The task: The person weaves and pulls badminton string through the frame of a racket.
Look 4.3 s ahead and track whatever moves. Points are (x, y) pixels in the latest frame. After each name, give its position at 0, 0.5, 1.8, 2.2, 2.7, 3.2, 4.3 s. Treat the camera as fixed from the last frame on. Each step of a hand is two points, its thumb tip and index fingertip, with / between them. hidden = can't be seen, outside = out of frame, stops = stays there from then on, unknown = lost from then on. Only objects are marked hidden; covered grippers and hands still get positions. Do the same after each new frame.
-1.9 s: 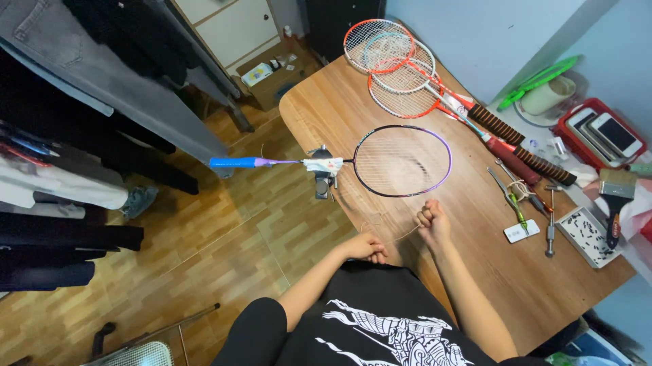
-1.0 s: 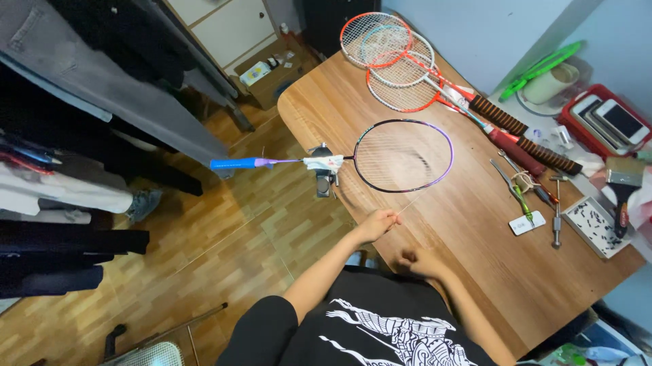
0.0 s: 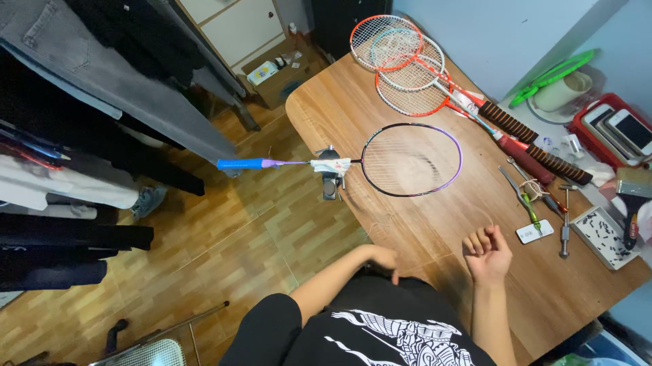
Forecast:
thin white badminton string: (428, 239) (392, 230) (393, 208) (380, 172) (377, 135) (417, 127) (415, 132)
left hand: (393, 275)/(396, 282) (339, 280)/(335, 280) (325, 232)/(328, 233) (363, 145)/(360, 136) (369, 134)/(367, 133) (370, 135)/(371, 141) (368, 134)/(370, 138)
right hand: (499, 226)/(492, 232) (427, 215)/(422, 223) (439, 185)/(432, 180) (418, 191)/(409, 187) (453, 208)/(444, 205) (459, 127)/(464, 123) (450, 119)/(446, 129)

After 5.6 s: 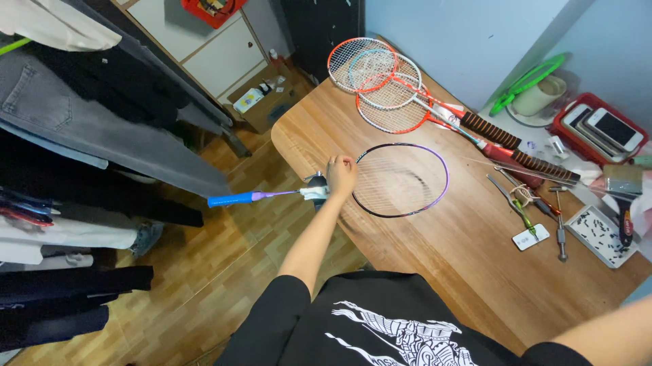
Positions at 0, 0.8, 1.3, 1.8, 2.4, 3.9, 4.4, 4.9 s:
thin white badminton string: (489, 165) (529, 241) (468, 233) (448, 202) (437, 185) (452, 144) (511, 175) (557, 233)
left hand: (356, 161)/(354, 162) (465, 204)/(474, 202) (455, 222)/(457, 227) (455, 228)/(458, 232) (437, 228)/(443, 226) (427, 193)/(422, 195) (437, 158)/(452, 158) (535, 259)/(545, 267)

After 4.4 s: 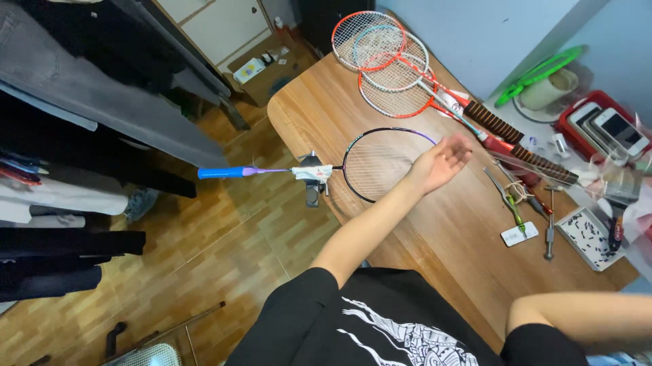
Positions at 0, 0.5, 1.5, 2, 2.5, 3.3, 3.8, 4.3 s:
thin white badminton string: (520, 166) (560, 227) (515, 236) (518, 193) (446, 171) (442, 161) (467, 195) (535, 208)
left hand: (445, 143)/(460, 145) (535, 252)/(544, 260) (477, 217)/(481, 229) (465, 153)/(471, 158) (462, 177)/(468, 182) (423, 224)/(417, 219) (431, 212)/(439, 216) (489, 178)/(501, 175)

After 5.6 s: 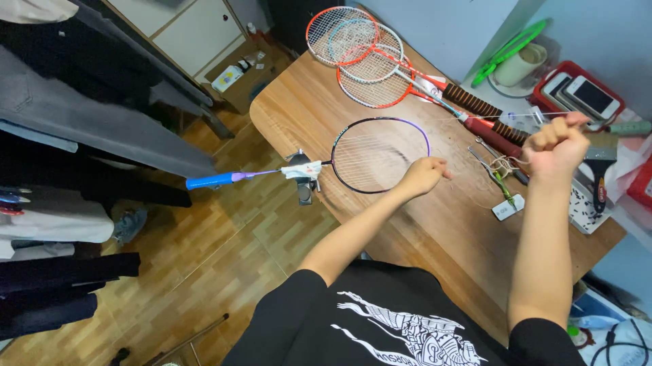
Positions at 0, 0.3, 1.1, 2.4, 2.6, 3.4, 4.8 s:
thin white badminton string: (499, 153) (495, 182) (460, 129) (440, 160) (422, 172) (415, 171) (413, 159)
left hand: (443, 169)/(448, 176) (453, 198)/(462, 208) (414, 190)/(422, 194) (412, 191)/(419, 196) (413, 203)/(418, 201) (411, 199)/(418, 207) (418, 201)/(416, 203)
right hand: (565, 117)/(571, 120) (586, 85)/(584, 99) (538, 15)/(538, 20) (448, 89)/(454, 92) (422, 111)/(433, 109) (419, 96)/(418, 94) (440, 62)/(441, 63)

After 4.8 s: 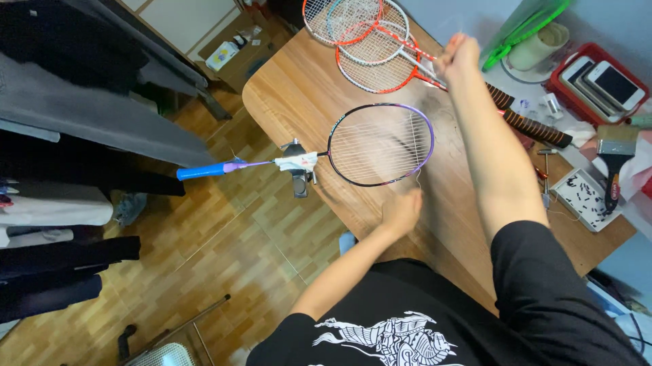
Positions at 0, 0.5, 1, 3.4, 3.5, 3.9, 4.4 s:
thin white badminton string: (418, 153) (424, 169) (420, 153) (564, 215) (575, 227) (490, 193) (469, 185)
left hand: (421, 199)/(420, 201) (435, 231)/(435, 227) (425, 211)/(424, 211) (628, 130)/(643, 132) (632, 181)/(648, 185) (346, 128)/(350, 126) (335, 129)/(338, 131)
right hand: (450, 44)/(450, 46) (419, 81)/(425, 82) (460, 45)/(460, 48) unknown

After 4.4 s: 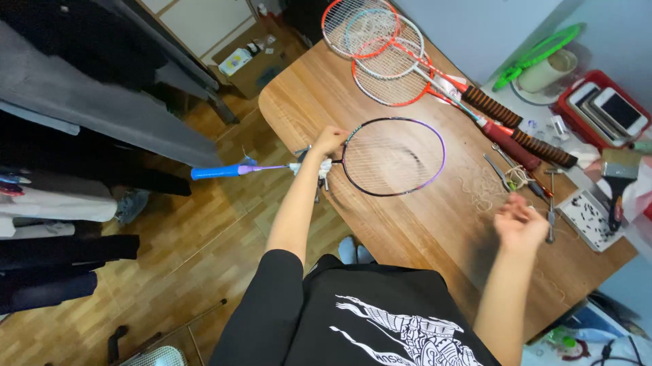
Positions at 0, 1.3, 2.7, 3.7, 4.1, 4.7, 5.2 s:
thin white badminton string: (479, 193) (362, 133) (249, 170) (223, 188) (261, 201) (237, 183) (259, 154)
left hand: (348, 131)/(349, 133) (315, 141)/(320, 145) (195, 180)/(205, 194) (154, 183)/(162, 190) (236, 202)/(243, 207) (200, 171)/(204, 171) (243, 164)/(249, 165)
right hand: (526, 207)/(522, 199) (405, 180)/(402, 172) (333, 135)/(319, 132) (315, 153)/(316, 155) (220, 228)/(212, 224) (270, 172)/(264, 179) (273, 178)/(273, 166)

